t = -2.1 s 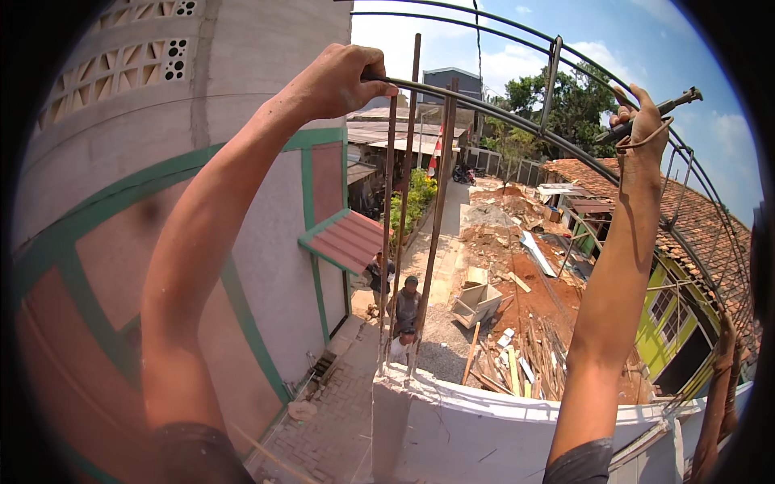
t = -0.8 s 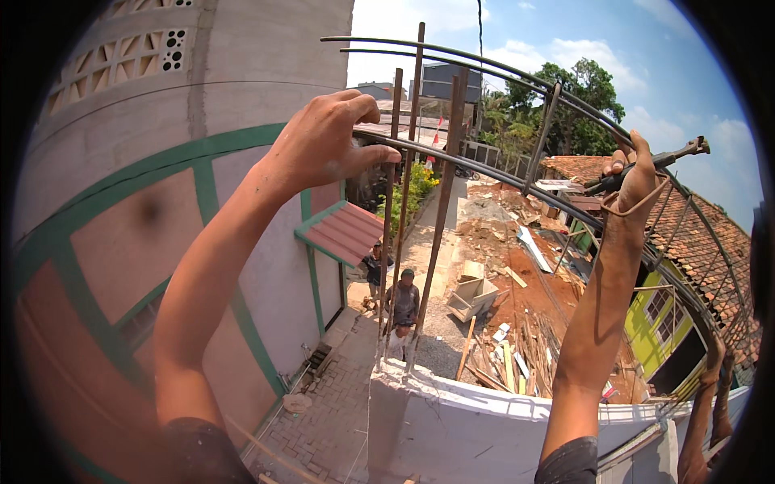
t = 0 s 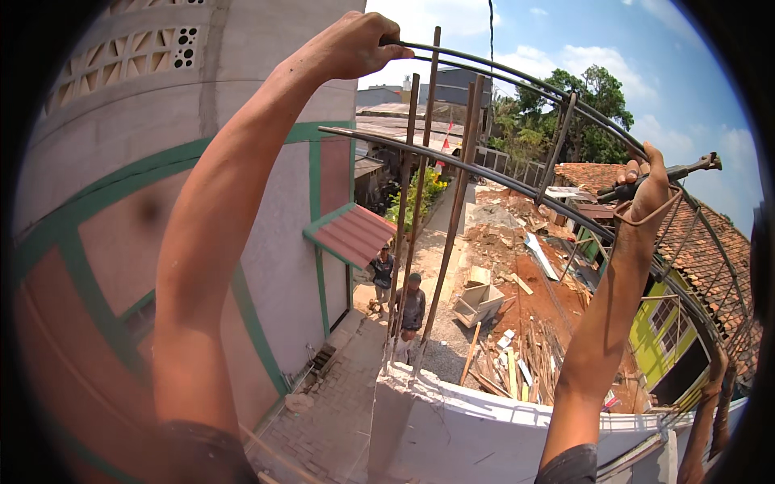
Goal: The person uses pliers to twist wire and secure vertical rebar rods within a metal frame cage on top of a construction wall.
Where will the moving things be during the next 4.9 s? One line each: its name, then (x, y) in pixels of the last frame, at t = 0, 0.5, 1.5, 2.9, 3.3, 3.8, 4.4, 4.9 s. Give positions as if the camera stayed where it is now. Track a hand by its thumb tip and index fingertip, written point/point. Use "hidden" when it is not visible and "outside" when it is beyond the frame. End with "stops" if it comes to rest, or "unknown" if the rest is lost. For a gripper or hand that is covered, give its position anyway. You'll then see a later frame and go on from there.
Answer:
long steel rebar cage: (558, 145) (552, 130) (563, 109) (519, 241) (480, 319) (468, 336) (461, 332) (434, 325)
metal pincer pliers: (664, 177) (660, 165) (667, 155) (624, 263) (586, 345) (572, 368) (543, 360) (491, 345)
rusty rectangular rebar stirrup: (647, 208) (641, 199) (651, 191) (597, 298) (557, 376) (545, 405) (528, 444) (466, 433)
left hand: (411, 55)/(391, 51) (378, 35)/(374, 27) (385, 5)/(374, 6) (363, 141)/(359, 137) (347, 264)/(352, 230) (357, 272)/(349, 245) (380, 291)/(376, 239) (388, 338)/(385, 263)
right hand: (647, 141)/(640, 148) (641, 129)/(635, 134) (653, 116)/(642, 117) (618, 231)/(600, 217) (575, 318)/(578, 304) (561, 341)/(560, 327) (510, 383)/(515, 373) (484, 377)/(503, 380)

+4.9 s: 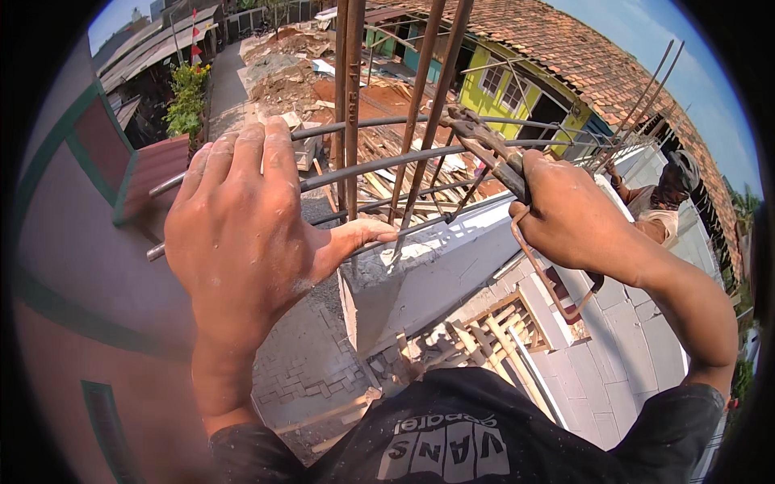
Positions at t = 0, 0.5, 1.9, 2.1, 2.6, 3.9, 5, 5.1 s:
long steel rebar cage: (454, 169) (453, 181) (442, 208) (444, 217) (443, 218) (434, 218) (412, 211) (405, 213)
metal pincer pliers: (499, 157) (505, 123) (495, 137) (466, 184) (459, 202) (445, 206) (489, 271) (486, 274)
rusty rectangular rebar stirrup: (555, 272) (567, 223) (545, 233) (518, 266) (487, 288) (461, 296) (493, 322) (492, 325)
left hand: (376, 236)/(280, 124) (365, 236)/(274, 150) (357, 254)/(279, 194) (361, 261)/(287, 209) (359, 261)/(288, 206) (306, 268)/(286, 213) (315, 284)/(298, 274) (306, 279)/(293, 270)
right hand: (528, 200)/(539, 192) (514, 158)/(540, 164) (497, 188)/(510, 189) (490, 215)/(500, 208) (482, 233)/(491, 226) (458, 243)/(468, 233) (484, 297)/(487, 297) (480, 299)/(484, 299)

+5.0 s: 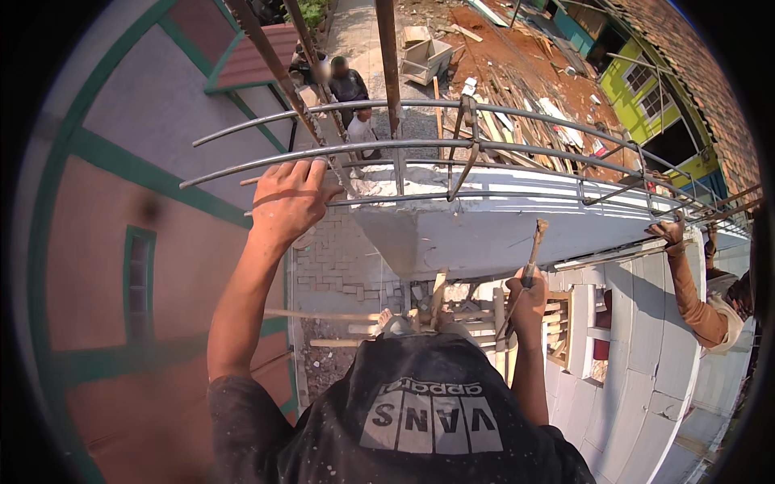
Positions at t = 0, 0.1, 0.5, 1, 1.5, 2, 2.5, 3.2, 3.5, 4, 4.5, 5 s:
long steel rebar cage: (464, 151) (455, 150) (448, 141) (471, 148) (501, 160) (529, 160) (543, 167) (564, 193) (555, 186) (520, 155) (473, 143) (650, 167)
metal pincer pliers: (533, 257) (528, 258) (391, 261) (385, 232) (392, 239) (412, 238) (431, 266) (426, 258) (444, 252) (475, 291) (487, 302) (542, 325)
rusty rectangular rebar stirrup: (509, 312) (505, 315) (420, 318) (389, 301) (383, 300) (401, 304) (412, 315) (401, 297) (409, 322) (440, 347) (447, 337) (503, 350)
left hand: (332, 189)/(315, 175) (326, 182)/(315, 169) (327, 173)/(316, 170) (329, 174)/(321, 169) (335, 171)/(324, 171) (341, 175)/(332, 171) (337, 178)/(335, 171) (342, 171)/(332, 171) (347, 178)/(338, 165) (344, 191)/(334, 164) (342, 188)/(332, 158) (335, 174)/(324, 151)
right hand: (514, 281)/(517, 283) (508, 281)/(513, 283) (395, 290)/(405, 270) (374, 265)/(389, 256) (373, 261)/(381, 258) (387, 264)/(394, 258) (405, 275)/(412, 270) (395, 260)/(405, 255) (407, 272)/(411, 271) (446, 296)/(447, 304) (465, 301)/(461, 312) (524, 322)/(521, 319)

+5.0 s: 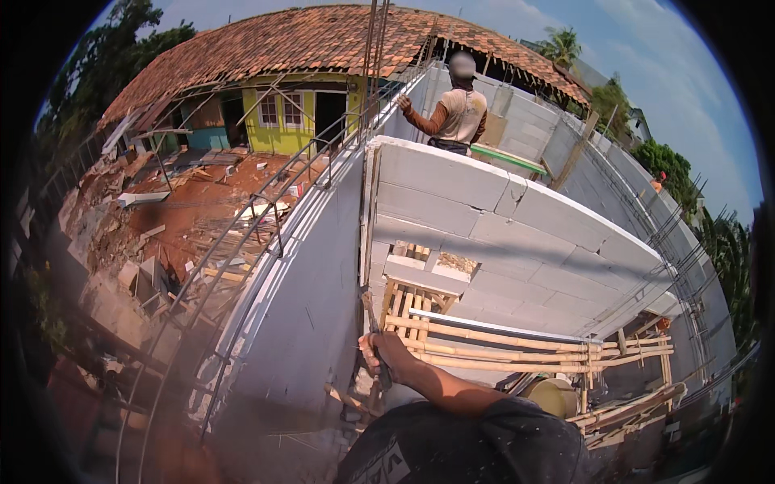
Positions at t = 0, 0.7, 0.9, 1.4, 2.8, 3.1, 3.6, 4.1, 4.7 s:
metal pincer pliers: (372, 327) (420, 166) (413, 147) (408, 147) hidden hidden hidden hidden hidden
rusty rectangular rebar stirrup: (383, 367) (436, 189) (434, 163) (431, 162) hidden hidden hidden hidden hidden
left hand: (185, 432)/(165, 427) (182, 464)/(163, 471) (178, 458)/(160, 462) outside unknown
right hand: (363, 342)/(360, 343) (417, 174)/(426, 179) (414, 155)/(422, 151) (417, 152)/(420, 145) unknown

